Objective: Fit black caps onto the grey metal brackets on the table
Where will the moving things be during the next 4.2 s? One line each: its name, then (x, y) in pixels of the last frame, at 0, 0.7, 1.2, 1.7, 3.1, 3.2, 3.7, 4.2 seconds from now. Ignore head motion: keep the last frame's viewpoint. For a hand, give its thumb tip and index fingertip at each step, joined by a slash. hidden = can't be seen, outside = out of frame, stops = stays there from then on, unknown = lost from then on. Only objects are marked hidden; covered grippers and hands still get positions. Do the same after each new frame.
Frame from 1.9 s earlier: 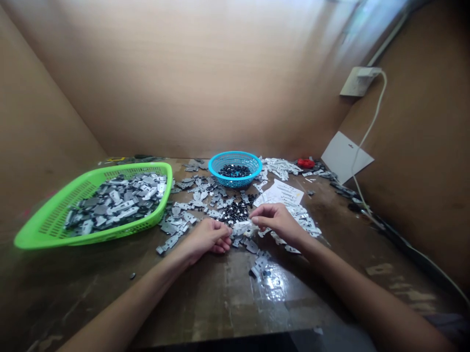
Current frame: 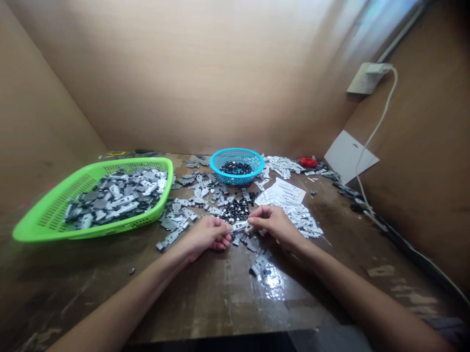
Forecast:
left hand: (235, 227)/(232, 233) (234, 228)/(231, 236) (234, 225)/(231, 232) (240, 227)/(240, 231) (239, 222)/(240, 217) (236, 219)/(240, 221) (237, 221)/(236, 220) (239, 228)/(241, 228)
right hand: (251, 220)/(252, 219) (251, 223)/(249, 231) (249, 222)/(249, 230) (247, 222)/(242, 228) (253, 228)/(245, 222) (254, 230)/(244, 223) (249, 222)/(243, 223) (247, 225)/(242, 223)

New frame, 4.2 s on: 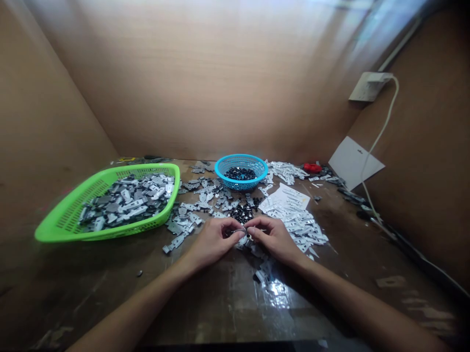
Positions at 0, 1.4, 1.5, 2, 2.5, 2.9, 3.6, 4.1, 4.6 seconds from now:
grey metal bracket: (245, 230) (243, 236) (243, 236) (240, 230) (240, 230) (241, 231) (244, 240) (248, 233) (243, 236)
left hand: (244, 232)/(245, 233) (244, 240)/(247, 236) (245, 241)/(247, 237) (243, 232)/(242, 231) (245, 234)/(245, 231) (244, 232)/(243, 233) (242, 230)/(246, 242) (252, 240)/(250, 240) (244, 231)/(248, 238)
right hand: (251, 230)/(246, 228) (255, 240)/(250, 235) (255, 240)/(251, 237) (251, 228)/(245, 219) (254, 222)/(247, 223) (250, 233)/(251, 237) (256, 238)/(253, 236) (257, 229)/(253, 228) (257, 228)/(251, 219)

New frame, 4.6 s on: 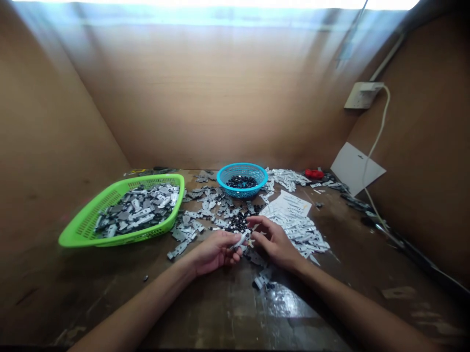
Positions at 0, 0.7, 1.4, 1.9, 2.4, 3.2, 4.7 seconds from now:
grey metal bracket: (241, 242) (242, 239) (173, 199) hidden hidden hidden hidden
white slotted plate: (241, 240) (242, 238) (173, 198) hidden hidden hidden hidden
left hand: (241, 236)/(246, 243) (243, 241)/(246, 240) (180, 200)/(180, 190) unknown
right hand: (254, 233)/(248, 224) (252, 237)/(249, 240) (256, 230)/(249, 217) (256, 233)/(248, 222) (257, 233)/(248, 221) (260, 228)/(252, 224) (249, 229)/(246, 230)

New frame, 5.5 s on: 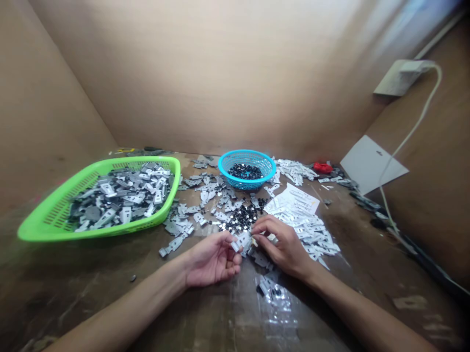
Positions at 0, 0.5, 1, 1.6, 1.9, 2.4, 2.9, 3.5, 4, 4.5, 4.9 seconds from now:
grey metal bracket: (242, 242) (242, 242) (242, 241) (249, 235) (240, 227) (241, 231) (242, 242) (245, 237) (245, 238) (245, 238) (240, 227)
left hand: (236, 243)/(242, 250) (236, 243)/(242, 251) (237, 242)/(243, 253) (243, 237)/(239, 244) (234, 232)/(230, 238) (235, 234)/(233, 241) (239, 241)/(239, 252) (238, 239)/(235, 249) (238, 241)/(236, 250) (238, 239)/(235, 248) (233, 230)/(230, 238)
right hand: (259, 237)/(255, 237) (259, 238)/(253, 238) (262, 230)/(259, 232) (263, 224)/(265, 237) (261, 226)/(258, 225) (262, 225)/(260, 225) (250, 241)/(245, 240) (268, 226)/(264, 223) (271, 228)/(264, 226) (275, 221)/(273, 220) (281, 243)/(275, 239)

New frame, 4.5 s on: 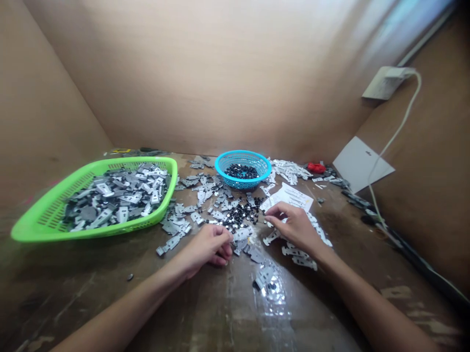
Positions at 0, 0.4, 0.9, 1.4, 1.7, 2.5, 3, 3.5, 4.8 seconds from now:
grey metal bracket: (241, 235) (236, 225) (239, 230) (242, 235) (243, 236) (242, 241) (243, 238) (244, 239) (239, 240)
white slotted plate: (271, 238) (270, 238) (268, 212) (257, 220) (249, 230) (244, 237) (244, 234) (245, 235) (239, 239)
left hand: (234, 236)/(231, 245) (229, 227)/(226, 235) (233, 232)/(230, 240) (236, 238)/(234, 245) (238, 240)/(235, 247) (235, 242)/(235, 248) (236, 238)/(234, 247) (237, 237)/(235, 247) (243, 241)/(244, 243)
right hand: (270, 218)/(268, 217) (275, 239)/(269, 236) (276, 222)/(266, 214) (272, 218)/(267, 215) (260, 227)/(259, 226) (254, 230)/(253, 229) (256, 229)/(255, 227) (255, 231)/(256, 240) (251, 231)/(244, 236)

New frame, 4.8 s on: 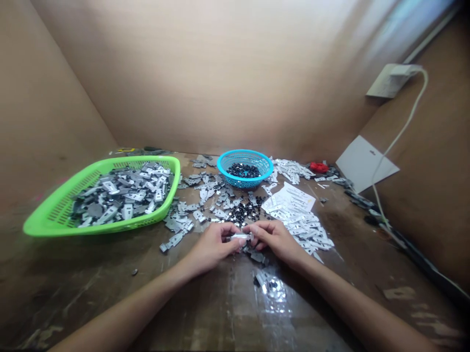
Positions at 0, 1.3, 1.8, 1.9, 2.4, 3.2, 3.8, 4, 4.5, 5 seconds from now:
grey metal bracket: hidden hidden hidden hidden (207, 213) (242, 233) (240, 236) (241, 235) stops
left hand: (245, 239)/(246, 241) (185, 187)/(198, 186) (211, 212)/(216, 205) (211, 213)/(215, 207) (215, 212)/(213, 213) (237, 233)/(233, 239) stops
right hand: (253, 230)/(246, 234) (261, 223)/(257, 210) (262, 225)/(256, 213) (262, 225)/(257, 213) (265, 223)/(259, 217) (264, 223)/(260, 221) (253, 233)/(251, 231) (254, 230)/(252, 228) (254, 235)/(252, 233) (270, 215)/(265, 214)

